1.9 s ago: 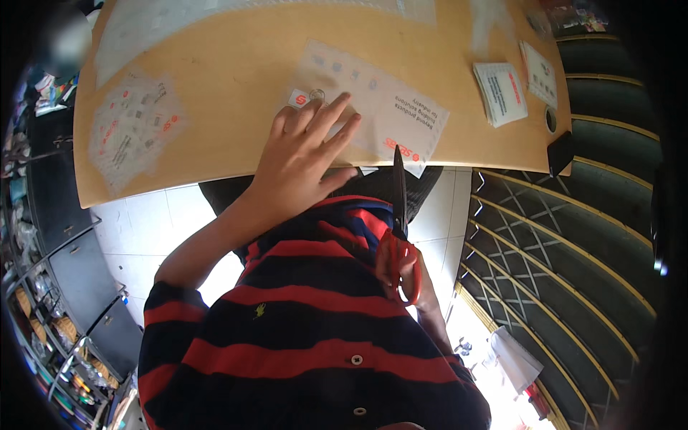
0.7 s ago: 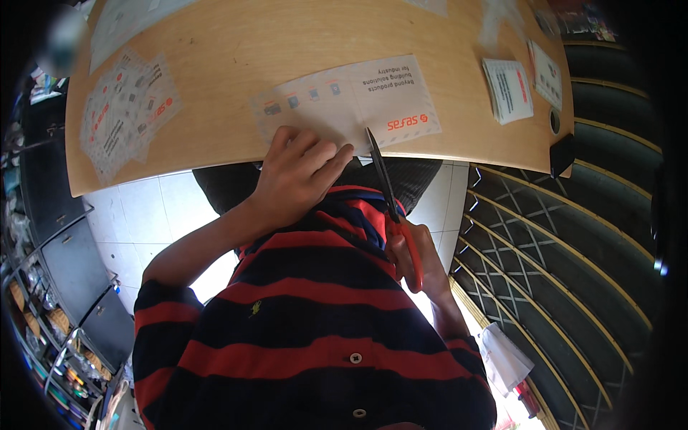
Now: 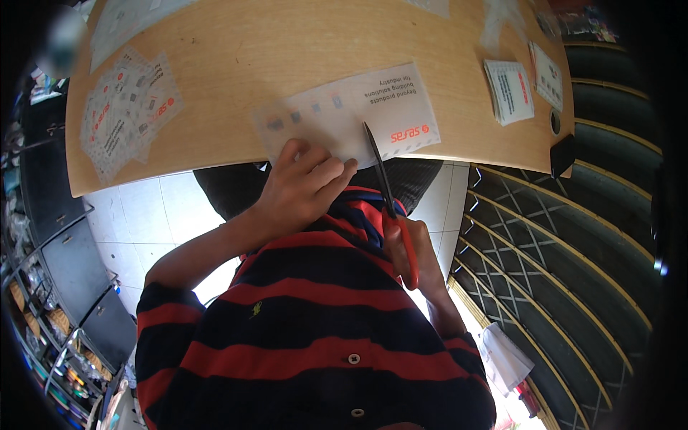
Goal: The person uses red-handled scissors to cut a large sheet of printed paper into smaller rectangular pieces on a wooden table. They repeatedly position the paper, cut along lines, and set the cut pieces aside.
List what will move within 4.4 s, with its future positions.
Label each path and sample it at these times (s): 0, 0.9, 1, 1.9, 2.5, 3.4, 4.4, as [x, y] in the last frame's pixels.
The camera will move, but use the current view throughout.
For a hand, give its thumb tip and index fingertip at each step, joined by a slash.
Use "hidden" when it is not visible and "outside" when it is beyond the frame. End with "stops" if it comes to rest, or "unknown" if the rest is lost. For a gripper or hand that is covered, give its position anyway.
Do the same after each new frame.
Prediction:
red-handled scissors: [394, 215] [389, 202] [387, 202] [370, 160] [444, 187] [446, 92] [449, 84]
small printed translucent sheet: [347, 118] [353, 122] [353, 123] [348, 117] [371, 101] [111, 113] [111, 113]
large printed translucent sheet: [134, 19] [134, 19] [134, 19] [134, 19] [134, 19] [134, 19] outside
left hand: [340, 177]/[352, 164] [325, 187]/[350, 172] [322, 187]/[350, 172] [322, 184]/[338, 168] [383, 157]/[397, 136] [148, 45]/[136, 27] outside
right hand: [386, 224]/[391, 247] [377, 214]/[385, 232] [375, 211]/[384, 229] [371, 158]/[370, 206] [466, 214]/[413, 233] [489, 110]/[426, 133] [482, 99]/[428, 128]

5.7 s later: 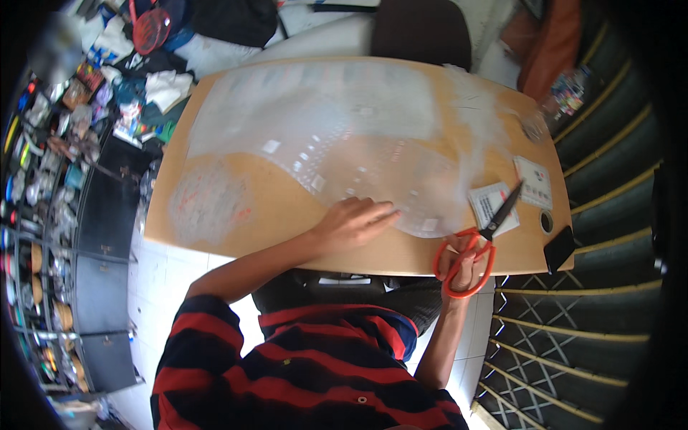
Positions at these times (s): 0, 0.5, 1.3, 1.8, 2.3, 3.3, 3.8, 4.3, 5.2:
red-handled scissors: [484, 235] [480, 270] [458, 277] [420, 287] [447, 296] [476, 280] [471, 278] [471, 276] [433, 330]
large printed translucent sheet: [349, 167] [357, 193] [320, 211] [314, 221] [321, 219] [321, 207] [325, 214] [320, 214] [331, 217]
left hand: [378, 223]/[395, 212] [286, 151]/[255, 126] [180, 148]/[178, 148] [250, 165]/[242, 142] [413, 194]/[413, 169] [408, 161]/[407, 149] unknown
right hand: [469, 247]/[455, 248] [464, 241]/[458, 239] [424, 272]/[421, 276] [382, 283]/[391, 293] [408, 287]/[409, 294] [436, 272]/[446, 286] [434, 273]/[443, 288] [433, 271]/[444, 285] [429, 345]/[414, 349]

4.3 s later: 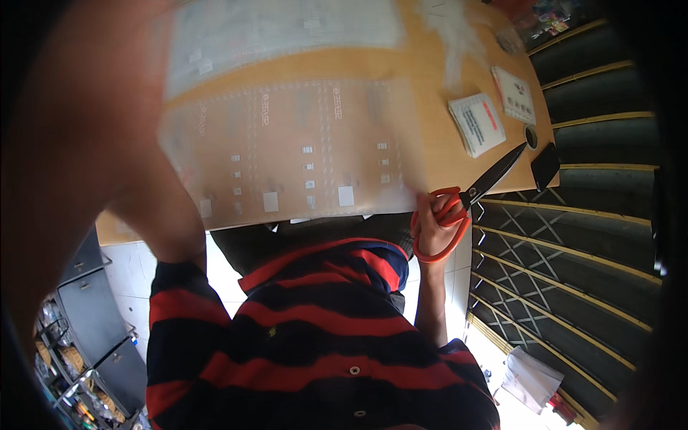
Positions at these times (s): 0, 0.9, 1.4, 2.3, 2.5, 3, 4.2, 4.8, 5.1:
red-handled scissors: [466, 199] [431, 262] [403, 286] [402, 281] [402, 281] [399, 279] [400, 271] [402, 260] [403, 256]
large printed translucent sheet: [277, 150] [292, 151] [299, 163] stops
right hand: [421, 196]/[436, 211] [432, 282]/[413, 284] [398, 304]/[390, 305] [395, 303]/[385, 297] [396, 299]/[385, 299] [396, 295]/[385, 305] [394, 285]/[387, 297] [397, 271]/[386, 291] [400, 268]/[386, 290]

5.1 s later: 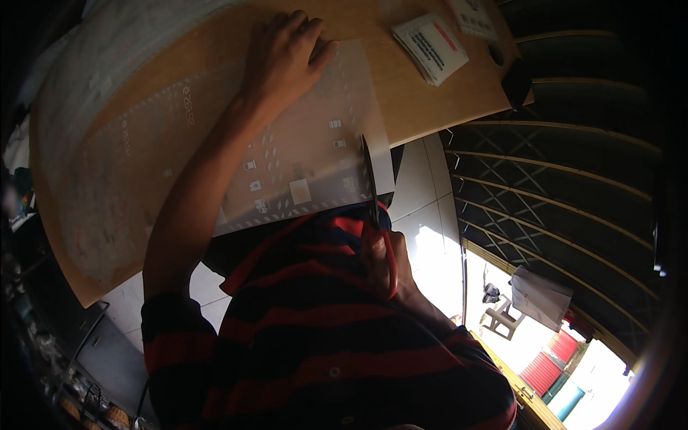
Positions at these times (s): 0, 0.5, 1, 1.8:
red-handled scissors: [377, 217] [382, 214] [383, 205] [382, 189]
right hand: [378, 235]/[370, 257] [385, 227]/[375, 252] [387, 214]/[380, 246] [387, 186]/[380, 239]

